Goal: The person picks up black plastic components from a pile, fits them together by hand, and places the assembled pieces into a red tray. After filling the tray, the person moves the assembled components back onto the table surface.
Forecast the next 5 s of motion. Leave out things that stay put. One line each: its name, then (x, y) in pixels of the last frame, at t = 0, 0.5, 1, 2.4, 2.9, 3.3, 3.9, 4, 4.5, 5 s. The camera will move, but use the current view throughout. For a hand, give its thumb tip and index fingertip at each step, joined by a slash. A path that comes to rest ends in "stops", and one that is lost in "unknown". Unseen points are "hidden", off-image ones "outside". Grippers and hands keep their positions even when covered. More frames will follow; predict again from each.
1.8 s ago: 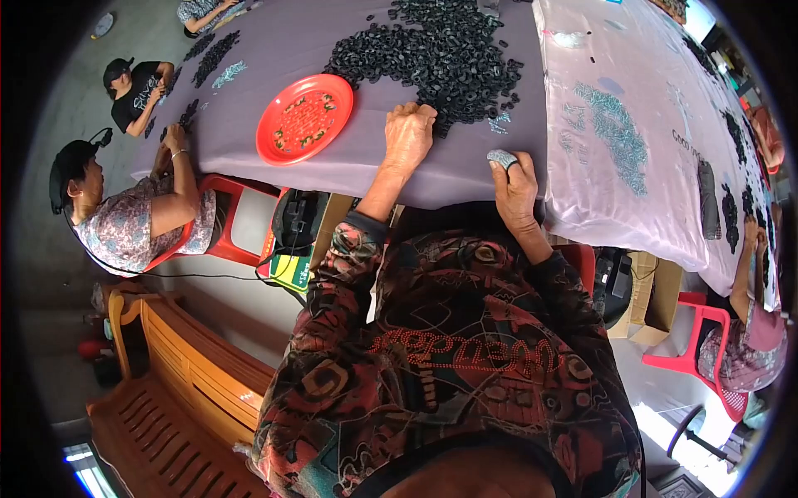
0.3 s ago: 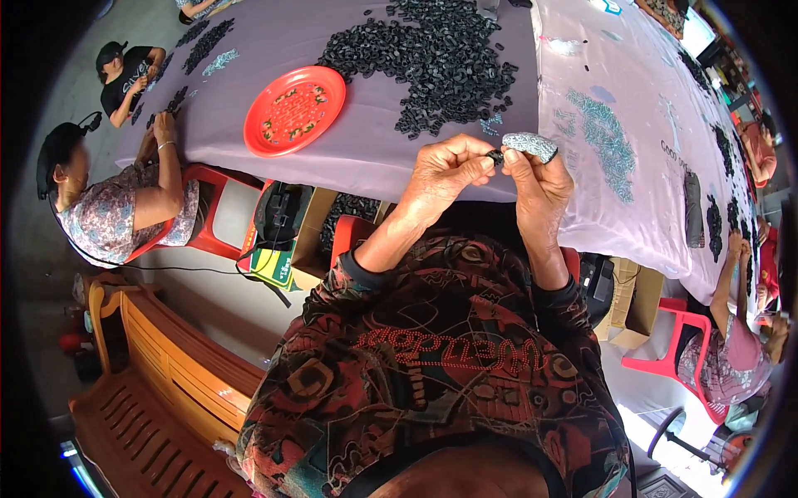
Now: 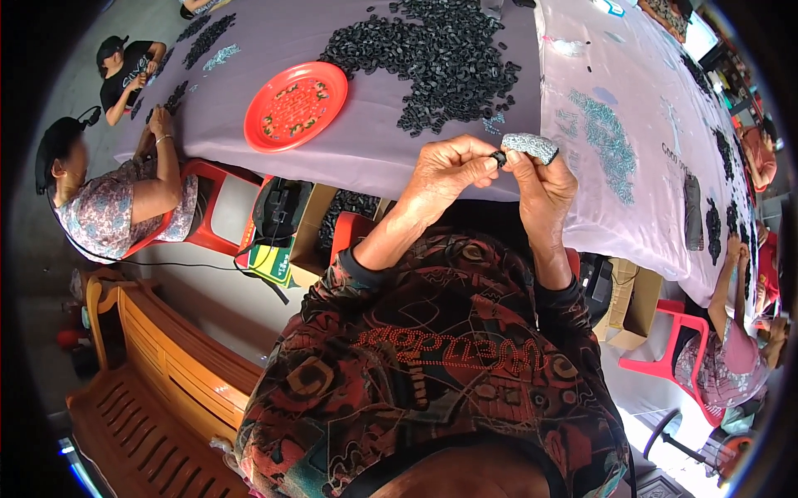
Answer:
black plastic shell piece: (497, 158) (497, 199) (496, 243) (454, 181) (455, 183) (455, 186) (453, 186) (455, 187) (457, 189) (455, 200)
black plastic insert piece: hidden hidden hidden (481, 167) (473, 178) (465, 185) (460, 186) (461, 187) (464, 189) (461, 200)
left hand: (494, 160)/(500, 157) (493, 163)/(498, 163) (490, 247)/(491, 245) (452, 186)/(455, 180) (453, 188)/(454, 181) (454, 194)/(454, 188) (455, 193)/(456, 188) (456, 194)/(457, 189) (457, 195)/(457, 191) (456, 205)/(453, 203)
right hand: (513, 153)/(512, 143) (510, 167)/(507, 155) (458, 143)/(458, 139) (490, 165)/(484, 158) (479, 175)/(474, 170) (473, 184)/(471, 179) (469, 185)/(468, 185) (472, 185)/(471, 185) (474, 192)/(482, 199) (469, 203)/(482, 208)

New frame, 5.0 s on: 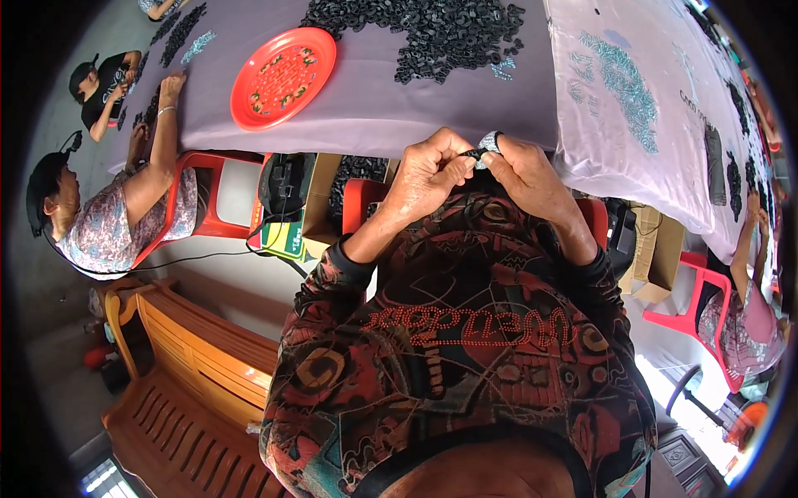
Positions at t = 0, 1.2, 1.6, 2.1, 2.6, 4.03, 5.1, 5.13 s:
black plastic shell piece: (471, 154) (470, 153) (468, 153) (471, 144) (478, 150) (471, 150) (392, 108) (384, 106)
black plastic insert piece: (478, 154) (474, 152) (470, 152) (473, 144) (479, 150) (472, 150) (393, 108) (386, 106)
left hand: (472, 159)/(469, 158) (465, 159)/(468, 158) (466, 157)/(467, 158) (467, 145)/(472, 144) (466, 148)/(474, 150) (466, 152)/(469, 155) (391, 113)/(393, 116) (384, 110)/(384, 113)
right hand: (487, 157)/(501, 162) (484, 165)/(488, 158) (475, 167)/(483, 160) (491, 155)/(496, 153) (467, 172)/(493, 156) (523, 99)/(518, 94) (526, 102)/(527, 100) (526, 102)/(528, 99)

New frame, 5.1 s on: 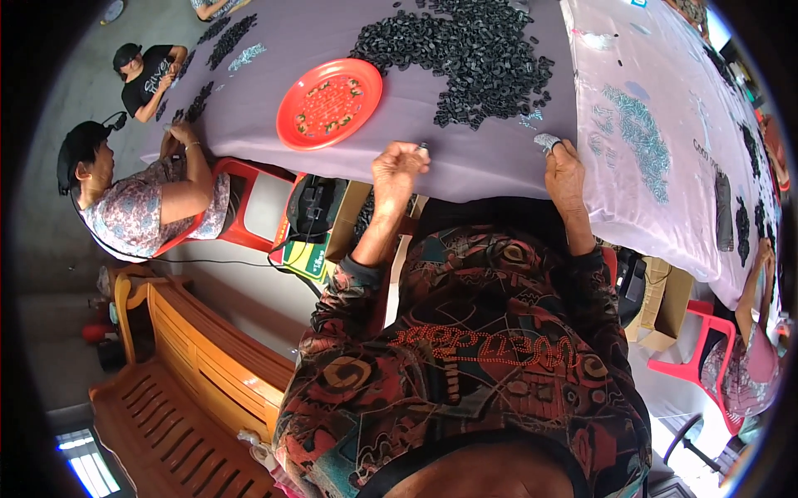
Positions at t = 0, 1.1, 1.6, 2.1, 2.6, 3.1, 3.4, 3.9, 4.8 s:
black plastic shell piece: (423, 146) (333, 114) stops
black plastic insert piece: (424, 146) (333, 114) stops
black plastic shell piece: hidden hidden hidden hidden hidden (512, 93) (519, 128) (537, 154) (545, 162)
left hand: (422, 150)/(422, 152) (398, 109)/(398, 103) (457, 117)/(458, 107) (492, 89)/(502, 85) (496, 86)/(503, 82) (505, 91)/(512, 83) (515, 133)/(521, 123) (535, 159)/(538, 150) (544, 168)/(547, 159)
right hand: (550, 153)/(551, 150) (551, 149)/(556, 150) (552, 151)/(554, 151) (550, 150)/(557, 151) (546, 149)/(554, 151) (555, 144)/(558, 141) (563, 142)/(564, 138) (574, 153)/(574, 144) (562, 155)/(562, 146)

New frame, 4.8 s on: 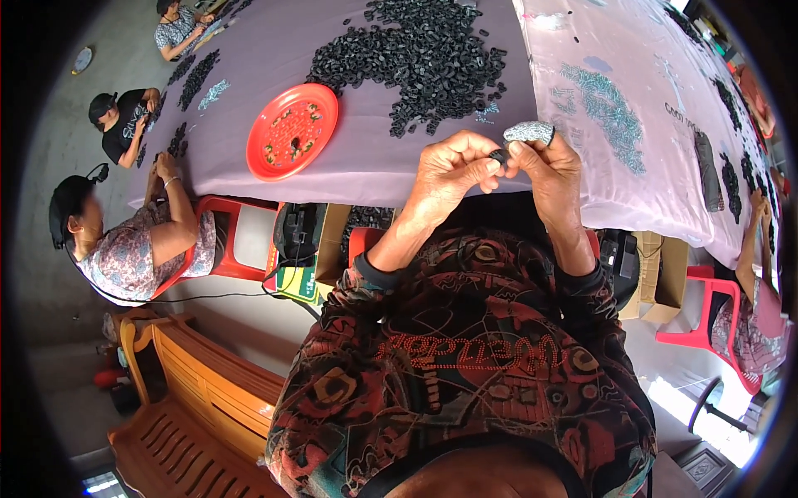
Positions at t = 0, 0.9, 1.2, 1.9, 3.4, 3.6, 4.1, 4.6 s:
black plastic shell piece: (497, 156) (491, 152) (496, 159) (495, 156) (323, 97) (354, 94) (463, 134) (473, 144)
left hand: (496, 162)/(499, 153) (491, 159)/(489, 150) (500, 167)/(493, 160) (496, 161)/(494, 155) (315, 104)/(320, 97) (349, 101)/(350, 89) (461, 138)/(461, 129) (475, 151)/(477, 144)
right hand: (514, 145)/(513, 136) (512, 155)/(510, 144) (515, 150)/(514, 139) (508, 156)/(503, 147) (425, 114)/(427, 113) (447, 112)/(444, 112) (496, 124)/(486, 115) (490, 137)/(485, 129)

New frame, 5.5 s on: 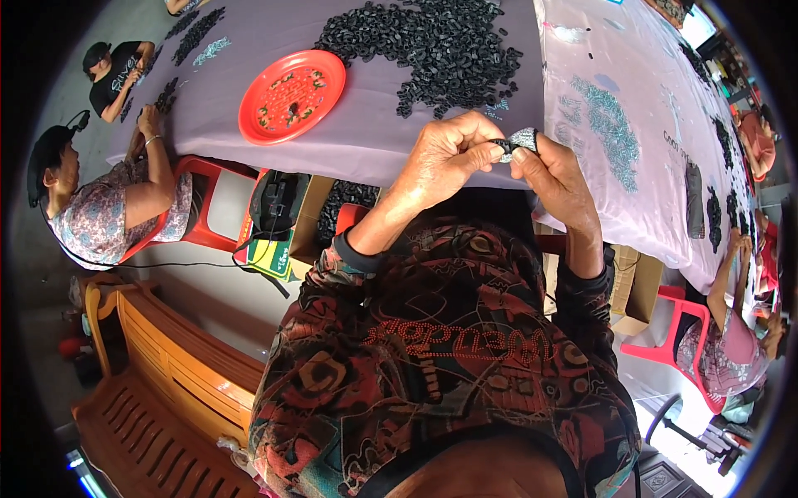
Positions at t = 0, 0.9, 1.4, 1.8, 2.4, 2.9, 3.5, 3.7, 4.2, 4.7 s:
black plastic shell piece: (497, 143) (504, 155) (505, 157) (508, 157) (505, 155) (510, 154) stops
black plastic insert piece: (505, 144) (511, 155) stops
left hand: (498, 149)/(502, 142) (502, 158)/(500, 156) (498, 161)/(497, 163) (502, 162)/(502, 166) (501, 156)/(502, 159) (503, 154)/(509, 151) (499, 148)/(505, 155) (503, 155)/(508, 163) stops
right hand: (516, 152)/(518, 164) (518, 162)/(525, 165) (513, 168)/(520, 166) (513, 170)/(519, 166) (507, 169)/(517, 166) (524, 160)/(527, 170) (495, 173)/(522, 161) (492, 174)/(521, 158) (495, 169)/(520, 162) (493, 168)/(515, 166)

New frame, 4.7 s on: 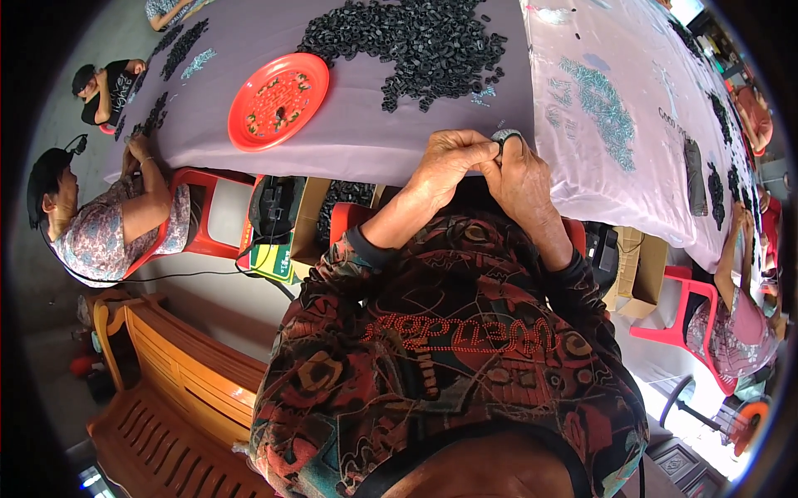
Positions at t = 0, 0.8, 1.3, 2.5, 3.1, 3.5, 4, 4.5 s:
black plastic shell piece: (499, 144) hidden hidden hidden (284, 115) stops
black plastic insert piece: (500, 144) hidden hidden hidden (284, 115) stops
left hand: (493, 145)/(499, 151) (489, 146)/(495, 153) (482, 131)/(485, 138) (281, 118)/(267, 121) (387, 81)/(391, 71) (389, 85)/(386, 75) (390, 88)/(389, 80) (373, 93)/(373, 88)
right hand: (482, 155)/(505, 151) (481, 155)/(499, 155) (490, 153)/(502, 148) (504, 101)/(508, 101) stops

